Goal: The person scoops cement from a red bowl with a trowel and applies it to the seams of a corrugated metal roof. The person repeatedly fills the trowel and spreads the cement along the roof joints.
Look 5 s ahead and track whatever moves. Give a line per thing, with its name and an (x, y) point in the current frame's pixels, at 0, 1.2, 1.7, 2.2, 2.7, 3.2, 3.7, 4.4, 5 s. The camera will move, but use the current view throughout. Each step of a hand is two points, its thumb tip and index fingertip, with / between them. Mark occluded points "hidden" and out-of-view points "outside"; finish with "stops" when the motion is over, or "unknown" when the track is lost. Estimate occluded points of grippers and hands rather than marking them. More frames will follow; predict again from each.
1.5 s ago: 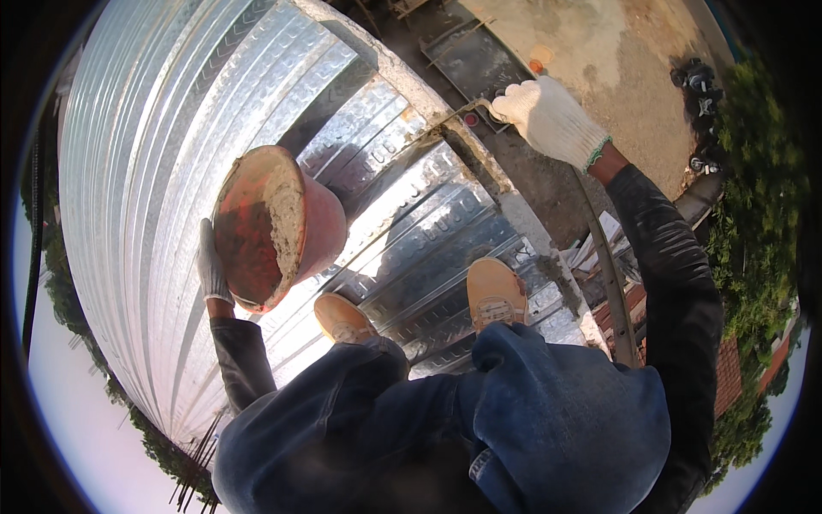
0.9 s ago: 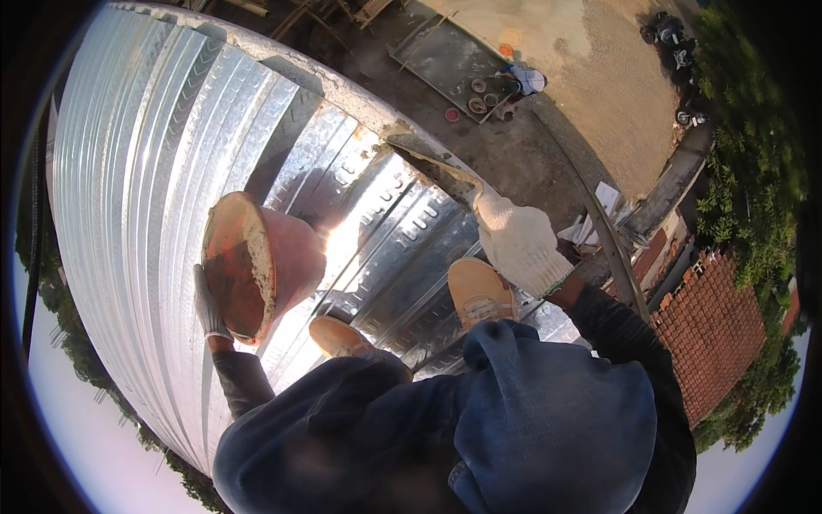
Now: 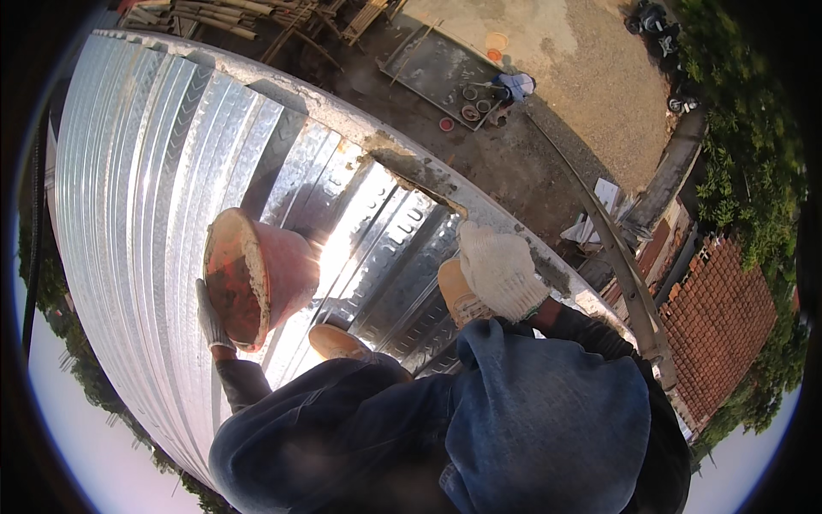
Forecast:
red cement bucket: (258, 276) (257, 278) (252, 281) (255, 280) (251, 284) (245, 288) (246, 291) (246, 293) (250, 280)
metal trowel with wooden handle: (438, 199) (459, 234) (502, 236) (469, 196) (480, 217) (490, 224) (462, 199) (490, 205) (492, 213)
right hand: (464, 253)/(470, 243) (479, 275)/(486, 265) (535, 287)/(539, 277) (493, 244)/(498, 236) (532, 267)/(529, 252) (542, 265)/(542, 261) (515, 251)/(506, 231) (536, 260)/(540, 250) (526, 274)/(536, 268)

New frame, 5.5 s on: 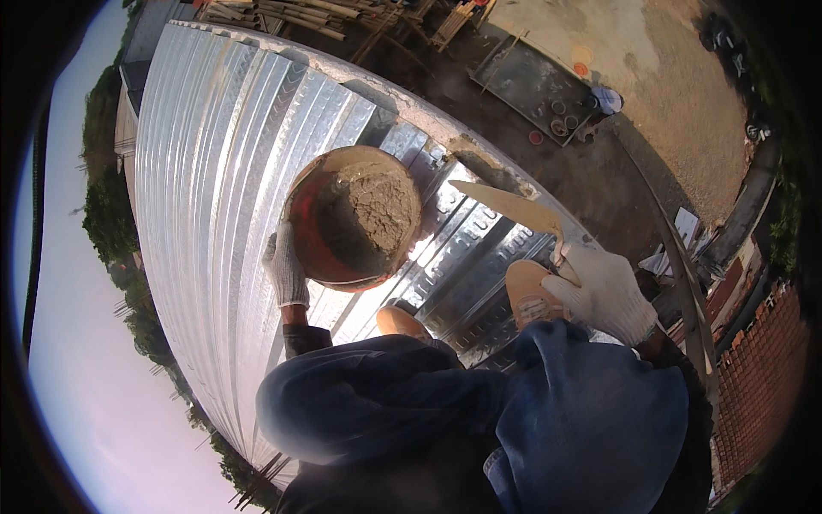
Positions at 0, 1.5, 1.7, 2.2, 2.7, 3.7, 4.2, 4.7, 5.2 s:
red cement bucket: (353, 218) (354, 229) (353, 229) (350, 232) (351, 236) (335, 238) stops
metal trowel with wooden handle: (524, 213) (483, 159) (497, 144) (450, 139) (493, 129) (540, 223) (577, 249) (561, 220) (536, 189)
left hand: (281, 228)/(291, 224) (289, 236)/(299, 231) (290, 236)/(299, 231) (290, 238)/(296, 231) (292, 243)/(297, 236) (288, 239)/(295, 237) (283, 239)/(292, 233) stops
right hand: (552, 285)/(566, 270) (518, 217)/(528, 199) (526, 202)/(533, 184) (502, 120)/(496, 119) (556, 132)/(553, 121) (561, 272)/(564, 260) (595, 304)/(602, 292) (600, 263)/(600, 259) (593, 231)/(592, 221)

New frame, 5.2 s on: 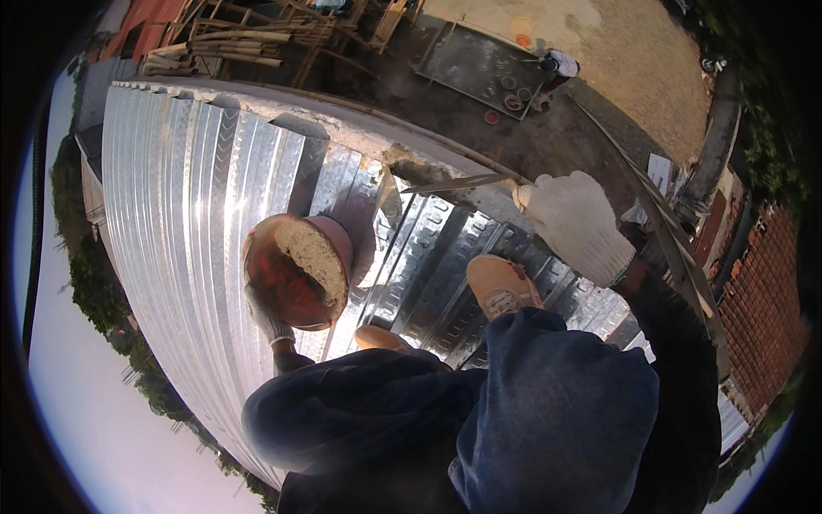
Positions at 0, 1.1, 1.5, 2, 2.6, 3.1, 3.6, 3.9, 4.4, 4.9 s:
red cement bucket: (297, 271) (319, 251) (315, 253) (320, 250) (320, 249) (322, 253) (315, 257) (319, 258) (325, 255) (318, 260)
metal trowel with wooden handle: (467, 184) (337, 207) (343, 256) (323, 217) (316, 228) (328, 258) (312, 253) (331, 283) (339, 266) (332, 269)
left hand: (247, 288)/(256, 279) (249, 258)/(268, 260) (250, 263)/(270, 267) (258, 262)/(270, 258) (259, 266)/(273, 264) (264, 273)/(273, 267) (258, 281)/(268, 273) (264, 281)/(274, 276) (265, 275)/(276, 272) (258, 283)/(270, 278)
right hand: (537, 212)/(534, 202) (380, 254)/(398, 239) (391, 291)/(383, 275) (354, 244)/(364, 220) (380, 262)/(377, 236) (357, 296)/(359, 285) (374, 265)/(348, 252) (368, 307)/(386, 285) (367, 294)/(386, 277) (390, 278)/(375, 264)

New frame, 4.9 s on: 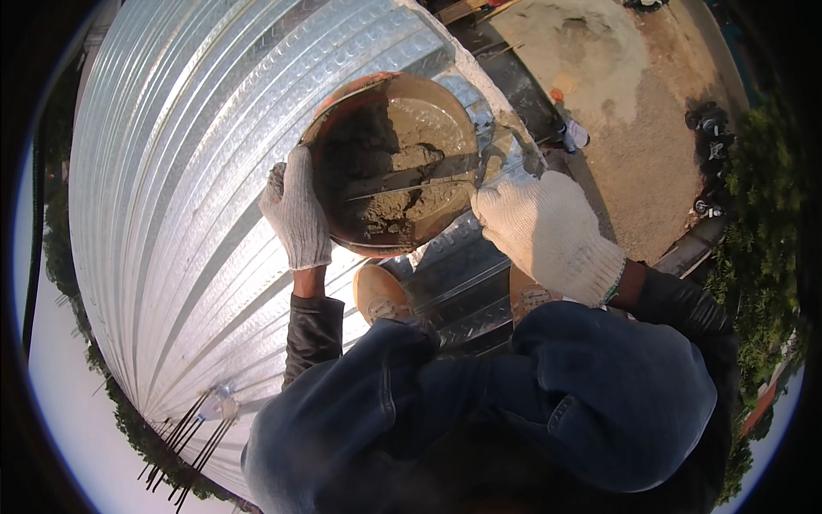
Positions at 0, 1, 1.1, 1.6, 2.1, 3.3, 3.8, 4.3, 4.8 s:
red cement bucket: (390, 164) (401, 161) (397, 163) (341, 175) (340, 183) (331, 189) (330, 187) (372, 162) (405, 150)
metal trowel with wooden handle: (426, 182) (411, 211) (410, 215) (461, 134) (455, 34) (456, 44) (451, 37) (455, 129) (416, 200)
left hand: (297, 149)/(308, 152) (312, 143)/(321, 148) (309, 143)/(320, 149) (257, 176)/(268, 173) (254, 186)/(265, 182) (248, 187)/(261, 182) (254, 187)/(261, 184) (279, 154)/(288, 152) (323, 118)/(334, 144)
right hand: (496, 226)/(488, 203) (461, 268)/(463, 251) (465, 266)/(463, 253) (506, 204)/(507, 193) (457, 70)/(478, 76) (473, 97)/(479, 88) (466, 85)/(471, 83) (533, 210)/(521, 163) (460, 254)/(475, 242)

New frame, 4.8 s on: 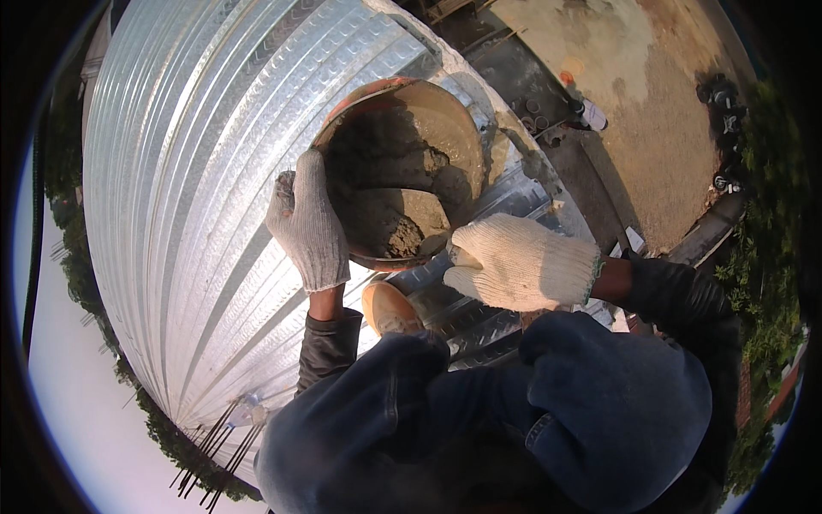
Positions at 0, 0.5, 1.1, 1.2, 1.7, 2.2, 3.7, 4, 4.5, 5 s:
red cement bucket: (397, 173) (389, 175) (361, 193) (354, 197) (345, 192) (345, 195) (312, 200) (314, 196) (320, 188) (323, 188)
metal trowel with wooden handle: (412, 222) (420, 200) (453, 24) (432, 30) (431, 48) (423, 10) (466, 73) (490, 88) (503, 146) (420, 221)
left hand: (310, 153)/(326, 174) (282, 175)/(294, 172) (269, 199)/(280, 192) (262, 204)/(274, 197) (265, 193)/(279, 188) (262, 196)/(274, 191) (252, 198)/(264, 192) (258, 192)/(266, 191) (251, 187)/(265, 183) (257, 185)/(269, 185)
right hand: (459, 275)/(476, 261) (482, 263)/(478, 241) (477, 76)/(482, 68) (445, 79)/(461, 73) (444, 115)/(449, 105) (446, 58)/(451, 55) (479, 134)/(483, 119) (512, 157)/(517, 139) (521, 229)/(526, 217) (463, 301)/(474, 277)

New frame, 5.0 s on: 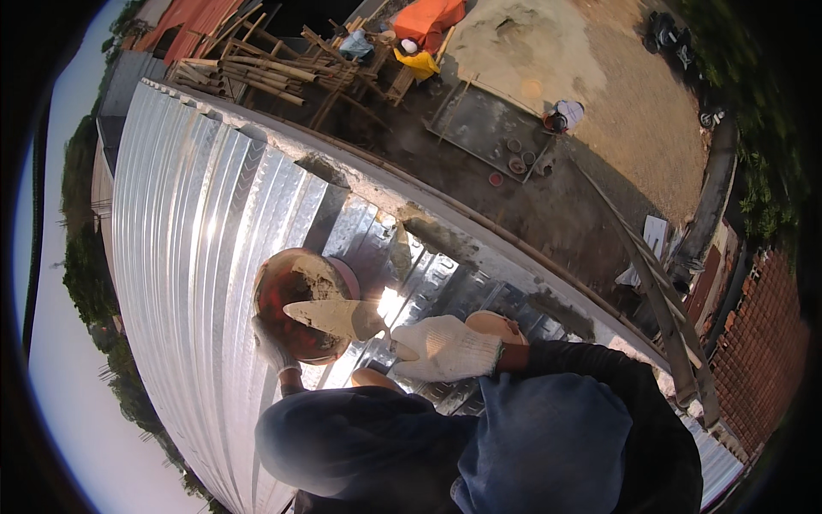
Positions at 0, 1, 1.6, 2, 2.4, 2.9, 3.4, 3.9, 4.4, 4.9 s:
red cement bucket: (306, 306) (307, 307) (308, 306) (306, 307) (306, 307) (306, 304) (313, 296) (336, 281) stops
metal trowel with wooden handle: (349, 320) (350, 321) (351, 320) (349, 321) (348, 321) (352, 320) (352, 310) (361, 296) (367, 292) (358, 279)
left hand: (256, 316)/(267, 312) (256, 319)/(268, 312) (258, 319)/(269, 312) (256, 319)/(268, 312) (255, 321)/(267, 312) (256, 318)/(266, 308) (254, 312)/(261, 302) (265, 269)/(281, 275) (266, 272)/(282, 280) (273, 266)/(287, 284)
right hand: (398, 370)/(410, 349) (396, 370)/(406, 349) (398, 367)/(405, 350) (398, 366)/(406, 351) (398, 366)/(405, 350) (395, 370)/(405, 349) (398, 364)/(403, 343) (417, 350)/(409, 327) (409, 343)/(412, 321) (411, 312)/(415, 295)

